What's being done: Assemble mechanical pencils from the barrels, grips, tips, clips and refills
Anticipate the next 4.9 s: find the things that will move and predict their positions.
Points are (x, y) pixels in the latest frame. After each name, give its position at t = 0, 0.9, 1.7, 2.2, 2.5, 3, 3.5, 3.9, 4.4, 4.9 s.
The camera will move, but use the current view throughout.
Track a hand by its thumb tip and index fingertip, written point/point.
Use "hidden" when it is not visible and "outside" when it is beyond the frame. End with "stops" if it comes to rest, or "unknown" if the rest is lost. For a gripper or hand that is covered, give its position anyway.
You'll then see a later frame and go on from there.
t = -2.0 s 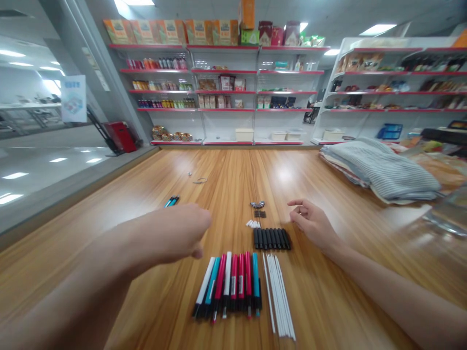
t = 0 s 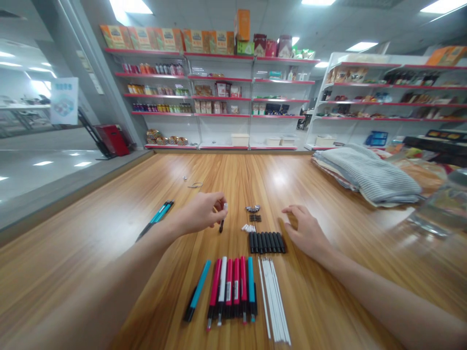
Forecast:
white pencil barrel: (223, 215) (220, 206) (228, 209) (230, 207) (230, 208) (238, 218) (237, 217) (238, 218) stops
left hand: (229, 213)/(225, 212) (222, 201)/(221, 198) (235, 211)/(238, 213) (235, 211)/(239, 208) (236, 213)/(240, 210) (243, 228)/(247, 224) (245, 229)/(246, 225) stops
right hand: (290, 222)/(284, 212) (289, 223)/(283, 214) (284, 220)/(280, 214) (271, 207)/(267, 207) (273, 211)/(270, 210) (271, 212)/(267, 213) (269, 217)/(264, 216) stops

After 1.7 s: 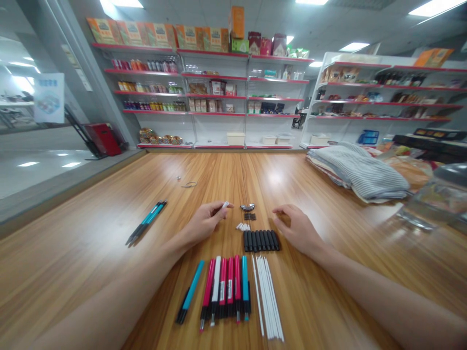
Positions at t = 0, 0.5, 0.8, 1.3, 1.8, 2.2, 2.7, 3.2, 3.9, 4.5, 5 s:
white pencil barrel: (222, 208) (224, 206) (224, 207) (232, 217) (232, 217) (233, 218) (234, 219) (234, 219) (235, 220) (234, 219) (231, 214)
left hand: (229, 210)/(232, 213) (229, 210)/(233, 207) (230, 213)/(234, 209) (238, 227)/(242, 223) (239, 228)/(241, 224) (239, 230)/(243, 222) (241, 229)/(244, 223) (241, 229)/(243, 224) (241, 229)/(243, 225) (242, 229)/(240, 226) (241, 223)/(239, 222)
right hand: (278, 218)/(274, 212) (265, 206)/(262, 205) (267, 209)/(264, 208) (265, 211)/(262, 212) (263, 216)/(259, 215) (261, 218)/(257, 216) (261, 218)/(256, 215) (261, 218)/(256, 215) (261, 218)/(256, 215) (259, 219)/(254, 215) (257, 223)/(250, 216)

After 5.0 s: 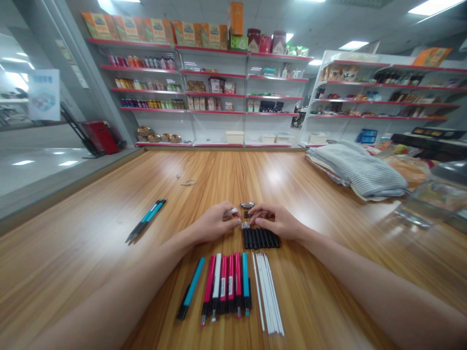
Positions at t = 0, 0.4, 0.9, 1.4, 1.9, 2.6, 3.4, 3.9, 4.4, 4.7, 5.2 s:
white pencil barrel: (231, 212) (227, 212) (229, 213) (235, 211) (237, 212) (237, 214) (241, 216) (241, 215) (238, 214) (241, 217) (239, 214)
small white plastic insert: hidden (236, 226) (238, 228) (247, 220) (247, 214) (248, 213) (249, 216) (249, 216) (249, 216) (251, 218) (248, 214)
left hand: (241, 221)/(239, 220) (238, 222)/(235, 223) (241, 224)/(237, 225) (250, 221)/(244, 226) (248, 213)/(249, 223) (249, 212)/(248, 224) (253, 222)/(254, 223) (253, 219)/(251, 224) (249, 211)/(247, 228) (255, 218)/(252, 227) (253, 216)/(249, 222)

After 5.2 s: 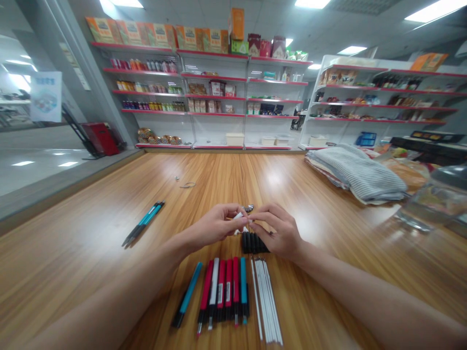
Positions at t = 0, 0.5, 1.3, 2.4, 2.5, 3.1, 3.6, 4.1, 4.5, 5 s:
white pencil barrel: (237, 218) (236, 223) (225, 218) hidden hidden (231, 222) (229, 222) (229, 222) (230, 221) (234, 225)
thin white refill: hidden hidden hidden (291, 286) (298, 289) (263, 211) (259, 216) (257, 216) (257, 219) (246, 224)
left hand: (252, 220)/(248, 225) (249, 222)/(245, 235) (227, 219)/(226, 222) (228, 221)/(229, 223) (227, 222)/(229, 224) (231, 226)/(231, 230) (231, 225)/(230, 230) (233, 225)/(234, 228) (234, 225)/(236, 227) (237, 230)/(239, 230)
right hand: (254, 226)/(250, 219) (254, 225)/(248, 220) (273, 285)/(298, 287) (297, 279)/(298, 284) (299, 278)/(301, 285) (268, 211)/(270, 212) (267, 218)/(268, 218) (266, 218)/(267, 218) (263, 224)/(264, 223) (255, 229)/(255, 227)

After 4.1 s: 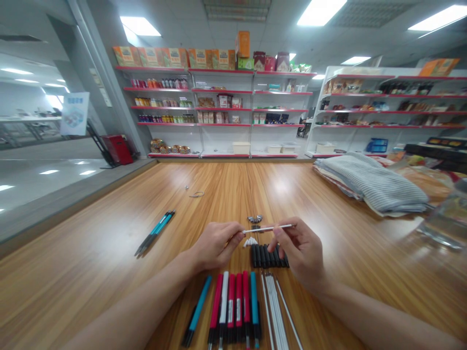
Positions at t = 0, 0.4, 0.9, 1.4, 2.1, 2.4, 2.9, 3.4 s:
thin white refill: (267, 228) (267, 231) (256, 237) (254, 235) (246, 225) stops
left hand: (242, 237)/(243, 240) (243, 237)/(245, 239) (247, 242)/(248, 242) (246, 237)/(246, 235) (238, 228)/(237, 230) stops
right hand: (277, 231)/(277, 231) (274, 237)/(274, 235) (265, 242)/(265, 240) (266, 231)/(267, 237) (265, 232)/(262, 226) (266, 232)/(263, 227) (270, 231)/(264, 226) (270, 232)/(264, 231)

